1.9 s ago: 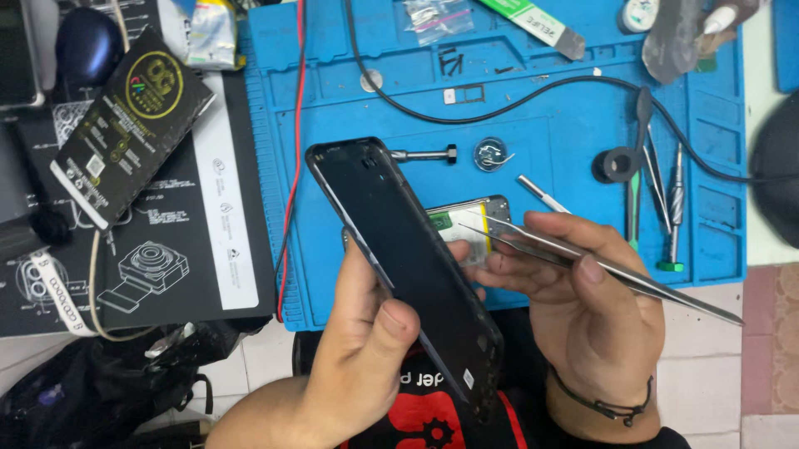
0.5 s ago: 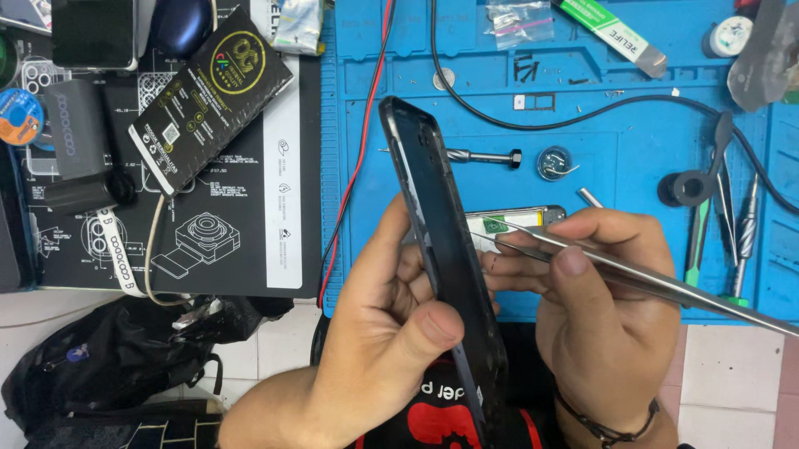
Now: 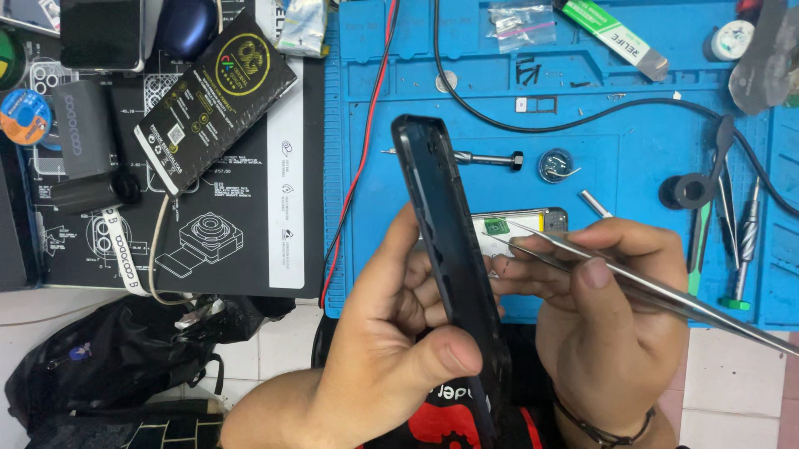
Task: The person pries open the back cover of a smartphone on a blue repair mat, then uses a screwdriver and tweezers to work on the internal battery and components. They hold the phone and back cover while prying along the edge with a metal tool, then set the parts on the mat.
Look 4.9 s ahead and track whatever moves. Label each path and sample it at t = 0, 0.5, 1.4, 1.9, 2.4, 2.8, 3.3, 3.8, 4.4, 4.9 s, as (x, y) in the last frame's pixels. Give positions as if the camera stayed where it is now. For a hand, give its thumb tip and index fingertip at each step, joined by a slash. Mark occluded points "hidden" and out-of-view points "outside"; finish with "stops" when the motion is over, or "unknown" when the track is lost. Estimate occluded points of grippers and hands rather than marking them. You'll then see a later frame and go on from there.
black phone back cover: (456, 274) (459, 285) (460, 288) (415, 281) (435, 129) (433, 71) (462, 159) (482, 165) (504, 188) (519, 192)
silver metal tweezers: (649, 288) (646, 278) (637, 283) (663, 262) outside outside outside outside outside outside
left hand: (454, 358)/(420, 195) (457, 399)/(429, 210) (454, 373)/(425, 204) (377, 325)/(425, 221) (423, 56)/(477, 140) unknown
right hand: (594, 264)/(587, 241) (609, 254)/(601, 238) (569, 251)/(571, 230) (630, 250)/(613, 232) outside (788, 177)/(782, 113) outside outside (783, 248)/(788, 209) (757, 238)/(769, 232)

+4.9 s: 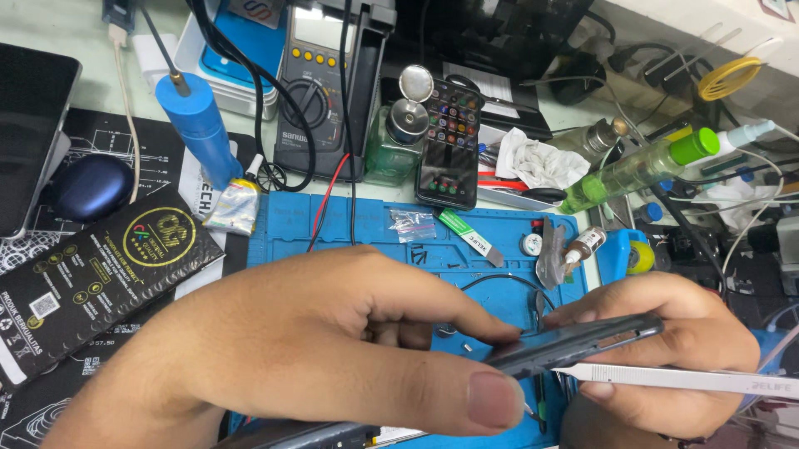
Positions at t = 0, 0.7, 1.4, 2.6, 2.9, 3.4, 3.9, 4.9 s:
black phone back cover: (456, 378) (458, 380) (474, 391) (485, 399) (460, 383) (454, 388) (448, 375) (456, 393)
silver metal tweezers: (680, 379) (684, 384) (702, 394) (708, 399) (692, 390) (690, 393) (681, 392) (686, 399)
left hand: (496, 395)/(509, 387) (500, 393)/(512, 394) (499, 421)/(492, 390) (542, 438)/(525, 403) (501, 409)/(508, 378) (488, 416)/(505, 397) (491, 394)/(513, 388) (507, 415)/(518, 399)
right hand: (585, 381)/(592, 381) (592, 389)/(597, 365) (613, 398)/(613, 350) (622, 408)/(625, 380) (607, 396)/(606, 370) (609, 397)/(604, 374) (599, 394)/(603, 368) (597, 400)/(606, 376)

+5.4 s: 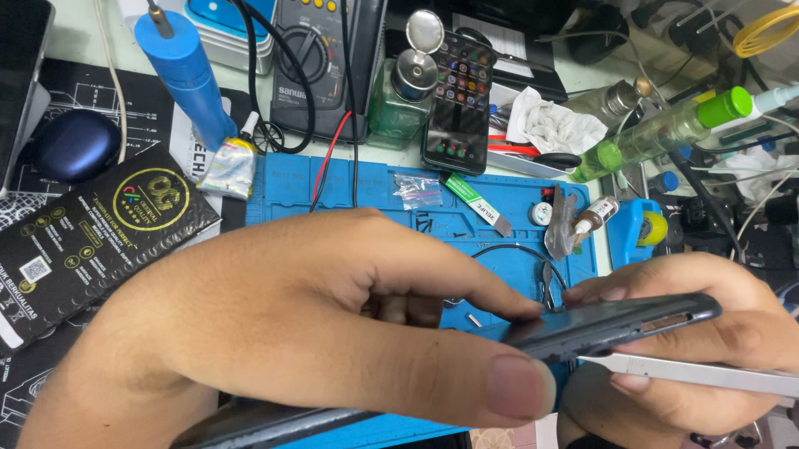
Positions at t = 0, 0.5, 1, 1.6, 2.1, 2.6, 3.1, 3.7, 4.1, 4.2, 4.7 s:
black phone back cover: (456, 368) (441, 340) (475, 381) (439, 321) (417, 337) (410, 358) (420, 351) (421, 352) (424, 355) stops
silver metal tweezers: (697, 373) (665, 363) (701, 383) (674, 347) (650, 353) (658, 369) (655, 362) (651, 362) stops
left hand: (521, 383)/(532, 376) (485, 338)/(511, 337) (534, 410)/(536, 352) (520, 328)/(505, 347) (471, 352)/(498, 324) (442, 359)/(480, 325) (468, 362)/(502, 341) (468, 364)/(505, 339) (473, 370)/(499, 339) (470, 370)/(498, 341) (462, 367)/(487, 338)
right hand: (623, 375)/(633, 351) (574, 364)/(583, 331) (593, 382)/(613, 354) (598, 345)/(603, 317) (569, 354)/(569, 326) (533, 371)/(556, 372) (526, 366)/(546, 367) (534, 371)/(544, 343) (540, 373)/(550, 356) (546, 372)/(552, 348) (555, 373)/(554, 347)

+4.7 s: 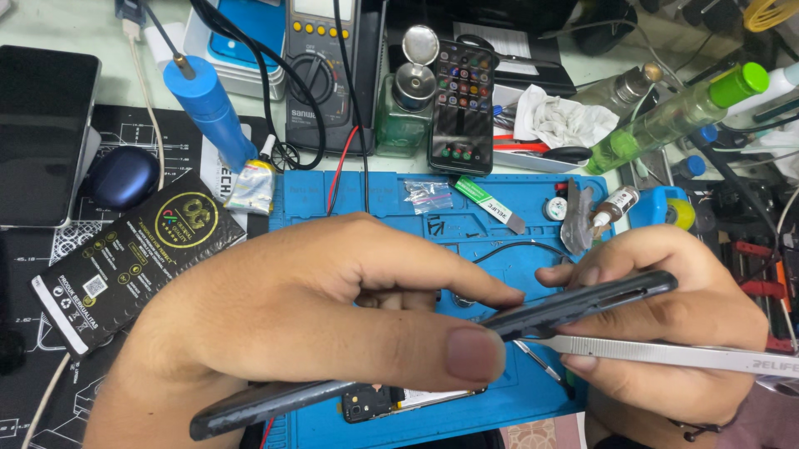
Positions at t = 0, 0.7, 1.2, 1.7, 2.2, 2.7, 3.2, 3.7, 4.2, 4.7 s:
black phone back cover: (434, 349) (443, 358) (452, 358) (449, 349) (422, 328) (447, 353) (457, 360) (455, 360) (456, 361) (448, 356)
silver metal tweezers: (668, 354) (676, 359) (678, 360) (682, 355) (683, 345) (693, 354) stops
left hand: (461, 353)/(496, 331) (471, 368)/(510, 342) (491, 373)/(517, 349) (481, 354)/(516, 341) (437, 368)/(491, 304) (482, 359)/(522, 349) (479, 385)/(519, 346) (495, 380)/(525, 345) (509, 377)/(533, 345) (505, 374)/(530, 341)
right hand: (574, 366)/(569, 339) (592, 368)/(590, 351) (588, 370)/(589, 351) (603, 360)/(609, 338) (639, 349)/(639, 313) (628, 352)/(627, 326) (614, 354)/(636, 336) (608, 353)/(627, 338) (604, 357)/(620, 342) (606, 354)/(624, 335)

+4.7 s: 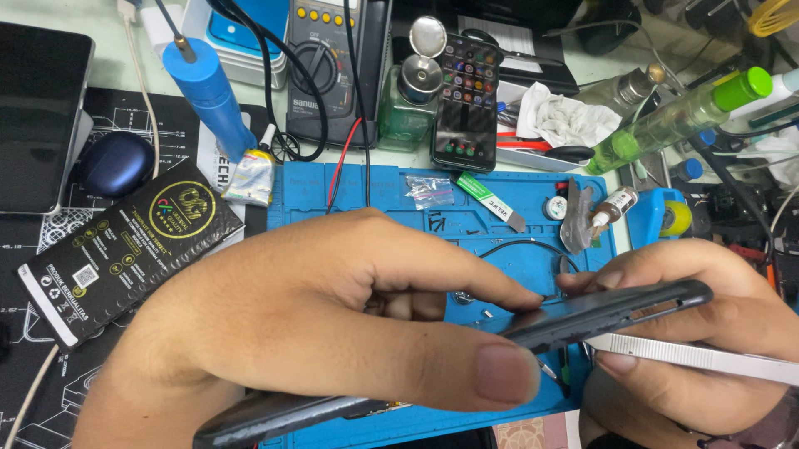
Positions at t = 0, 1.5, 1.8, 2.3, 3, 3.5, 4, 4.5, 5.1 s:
black phone back cover: (457, 357) (451, 338) (457, 350) (454, 346) (453, 343) (437, 327) (444, 313) (383, 263) (354, 269)
silver metal tweezers: (694, 357) (701, 359) (702, 360) (704, 359) (705, 358) (701, 350) (716, 341) (674, 325) (554, 296)
left hand: (521, 376)/(537, 341) (506, 343)/(524, 337) (515, 357)/(535, 346) (500, 346)/(514, 354) (513, 370)/(536, 336) (469, 276)/(447, 346) (574, 320)/(556, 261) (412, 253)/(405, 157) (394, 133)/(392, 94)
right hand: (607, 355)/(627, 337) (645, 358)/(628, 332) (644, 361)/(626, 335) (644, 362)/(629, 335) (644, 359)/(626, 332) (653, 351)/(640, 313) (713, 353)/(696, 314) (592, 326)/(593, 307) (495, 300)/(494, 287)

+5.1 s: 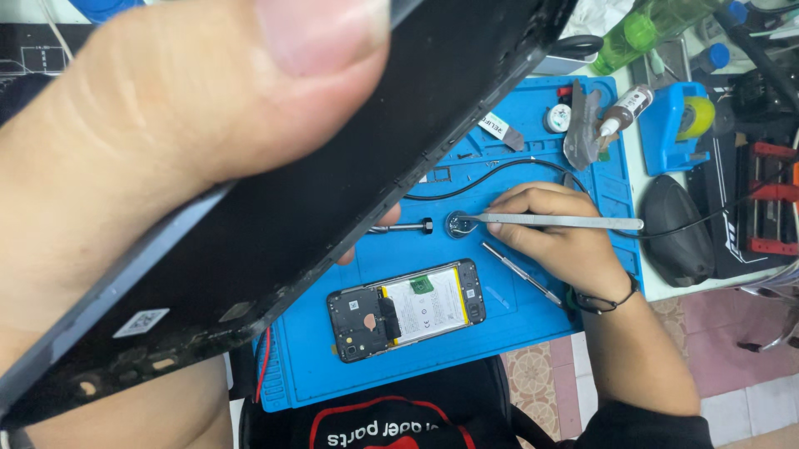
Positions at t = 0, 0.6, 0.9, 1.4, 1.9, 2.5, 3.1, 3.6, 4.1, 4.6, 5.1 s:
black phone back cover: (318, 210) (323, 212) (324, 211) (350, 197) (324, 212) (317, 217) (323, 216) (376, 201) (418, 221) (469, 265) (490, 260)
silver metal tweezers: (556, 221) (553, 221) (550, 221) (603, 205) (566, 229) (554, 228) (558, 230) (655, 218) (697, 249) (694, 290) (689, 288)
left hand: (334, 27)/outside (350, 31)/outside (342, 14)/outside (347, 129)/(329, 34) (340, 36)/outside (337, 16)/outside (321, 24)/outside (364, 287)/(330, 153) (393, 249)/(440, 183) (529, 208)/(568, 226) (530, 210)/(493, 257)
right hand: (494, 231)/(493, 218) (492, 229)/(492, 218) (491, 228)/(491, 216) (556, 216)/(560, 209) (499, 226)/(507, 224) (493, 224)/(499, 220) (494, 227)/(501, 221) (601, 228)/(597, 228) (623, 260)/(639, 236) (623, 283)/(625, 263) (616, 296)/(620, 261)

